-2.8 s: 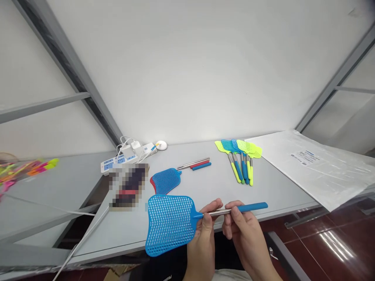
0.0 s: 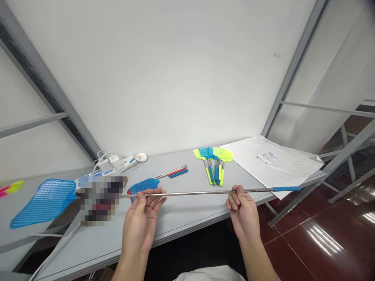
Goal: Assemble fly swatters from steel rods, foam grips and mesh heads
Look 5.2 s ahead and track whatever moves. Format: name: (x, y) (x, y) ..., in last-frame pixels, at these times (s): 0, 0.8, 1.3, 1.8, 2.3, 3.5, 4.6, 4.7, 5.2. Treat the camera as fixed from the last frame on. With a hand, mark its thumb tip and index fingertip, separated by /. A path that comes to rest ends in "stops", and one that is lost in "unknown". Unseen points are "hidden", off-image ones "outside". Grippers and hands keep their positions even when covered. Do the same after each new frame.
blue telescopic fly swatter: (161, 194) (140, 203) (127, 208) (173, 202) (172, 199) (211, 166) (205, 160) stops
blue foam grip: (179, 173) (179, 173) (179, 173) (179, 173) (179, 173) (179, 173) (179, 180) (180, 180) (173, 187)
steel telescopic rod: (171, 173) (171, 173) (171, 173) (171, 173) (171, 173) (171, 173) (168, 178) (168, 177) (173, 152)
left hand: (142, 190)/(152, 192) (157, 198)/(167, 198) (153, 197)/(163, 193) (115, 211)/(131, 197) (152, 191)/(156, 188) (171, 184)/(173, 184) (170, 188)/(174, 186) (171, 188)/(174, 187) (176, 186)/(174, 185)
right hand: (239, 186)/(234, 189) (232, 190)/(221, 190) (236, 186)/(229, 190) (234, 191)/(229, 197) (212, 201)/(209, 198) (213, 176)/(217, 174) (167, 171)/(169, 175) (167, 172)/(170, 176) (174, 158)/(175, 159)

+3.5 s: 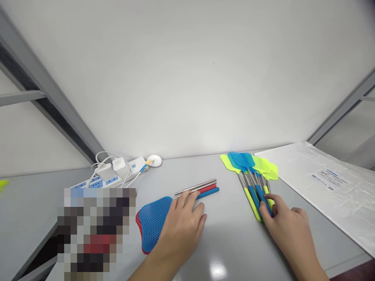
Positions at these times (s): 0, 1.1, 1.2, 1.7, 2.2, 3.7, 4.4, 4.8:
blue mesh swatter head: (154, 221) (154, 221) (154, 221) (154, 221) (154, 221) (154, 221) (154, 221) (163, 230)
blue foam grip: (208, 193) (210, 204) (213, 207) (212, 230) (209, 227) (245, 224) (243, 226) (241, 227)
steel telescopic rod: (195, 188) (193, 196) (192, 196) (204, 162) (250, 199) (265, 202) (260, 201) (257, 200)
red foam grip: (206, 188) (206, 188) (206, 188) (206, 188) (206, 188) (201, 186) (202, 188) (198, 189)
left hand: (201, 214)/(203, 211) (201, 222)/(205, 216) (203, 222)/(206, 220) (226, 244)/(215, 230) (221, 230)/(221, 230) (200, 189)/(197, 191) (201, 191)/(200, 184) (182, 203)/(182, 191)
right hand: (261, 204)/(265, 199) (192, 187)/(194, 192) (193, 190)/(194, 194) (206, 172)/(207, 173) (248, 198)/(248, 198) (253, 206)/(256, 219) (247, 207)/(242, 214) (246, 207)/(240, 212)

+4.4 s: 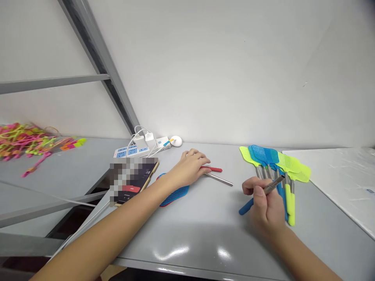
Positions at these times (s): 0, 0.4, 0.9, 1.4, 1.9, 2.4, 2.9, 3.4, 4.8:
blue mesh swatter head: (175, 191) (175, 189) (178, 189) (179, 189) (185, 185) (191, 193) (193, 207) (194, 204) (198, 174)
steel telescopic rod: (270, 187) (267, 186) (264, 191) (265, 204) (224, 191) (226, 190) (224, 199) (227, 198) (229, 185)
left hand: (211, 170)/(212, 165) (193, 174)/(194, 166) (193, 188)/(192, 176) (186, 204)/(190, 172) (190, 201)/(197, 171) (195, 207)/(207, 184) (198, 225)/(214, 201) (201, 217)/(216, 198) (207, 176)/(211, 172)
right hand: (254, 188)/(248, 195) (253, 189)/(246, 194) (250, 192)/(246, 198) (244, 197)/(243, 206) (224, 195)/(223, 186) (231, 191)/(223, 184) (237, 195)/(226, 194) (231, 199)/(229, 199) (230, 186)/(234, 198)

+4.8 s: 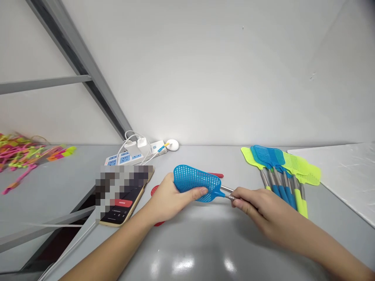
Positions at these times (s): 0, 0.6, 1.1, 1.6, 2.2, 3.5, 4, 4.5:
blue mesh swatter head: (197, 183) (173, 180) hidden outside outside (60, 201) (70, 175) (23, 139)
steel telescopic rod: (233, 198) (222, 219) outside outside outside (247, 247) (229, 211) (176, 175)
left hand: (206, 189)/(211, 183) (206, 212)/(226, 203) unknown
right hand: (234, 199)/(240, 213) (227, 228)/(222, 236) outside unknown

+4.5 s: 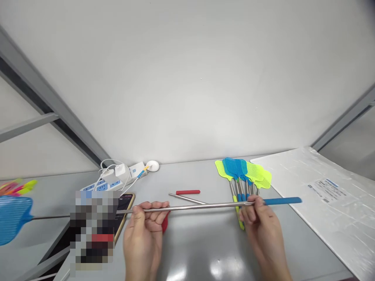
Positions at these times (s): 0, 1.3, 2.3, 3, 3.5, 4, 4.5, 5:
blue mesh swatter head: (9, 219) (61, 246) (121, 207) (204, 167) (245, 166) (240, 168) (240, 173) (240, 173)
blue foam grip: (282, 201) (234, 229) (190, 248) (241, 230) (254, 206) (246, 203) (247, 216) (247, 216)
steel telescopic rod: (155, 209) (186, 223) (166, 228) (227, 207) (252, 187) (247, 187) (245, 192) (245, 192)
steel telescopic rod: (188, 198) (188, 198) (188, 198) (188, 198) (188, 198) (188, 198) (183, 201) (181, 202)
red foam grip: (188, 192) (188, 192) (188, 192) (188, 192) (188, 192) (188, 192) (181, 196) (181, 200)
left hand: (141, 203)/(152, 205) (85, 238)/(108, 226) (141, 215)/(162, 212) (220, 195)/(229, 196) (189, 229)/(194, 223) (186, 235)/(191, 235) (183, 242)/(188, 247) (177, 239)/(183, 245)
right hand: (256, 199)/(247, 202) (235, 205)/(233, 215) (198, 246)/(194, 240) (240, 237)/(235, 234) (255, 201)/(256, 199) (238, 199)/(240, 194) (183, 202)/(185, 198) (178, 206)/(184, 213)

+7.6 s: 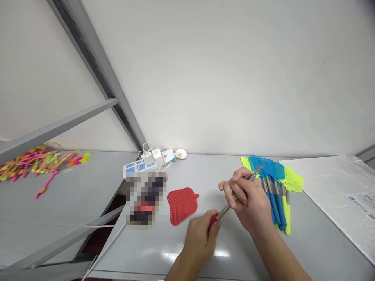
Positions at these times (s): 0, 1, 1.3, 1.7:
steel telescopic rod: (239, 194) (224, 196) (224, 198) (224, 207)
right hand: (236, 178)/(236, 180) (217, 191)/(214, 195) (224, 187)/(217, 180) (233, 177)/(223, 180)

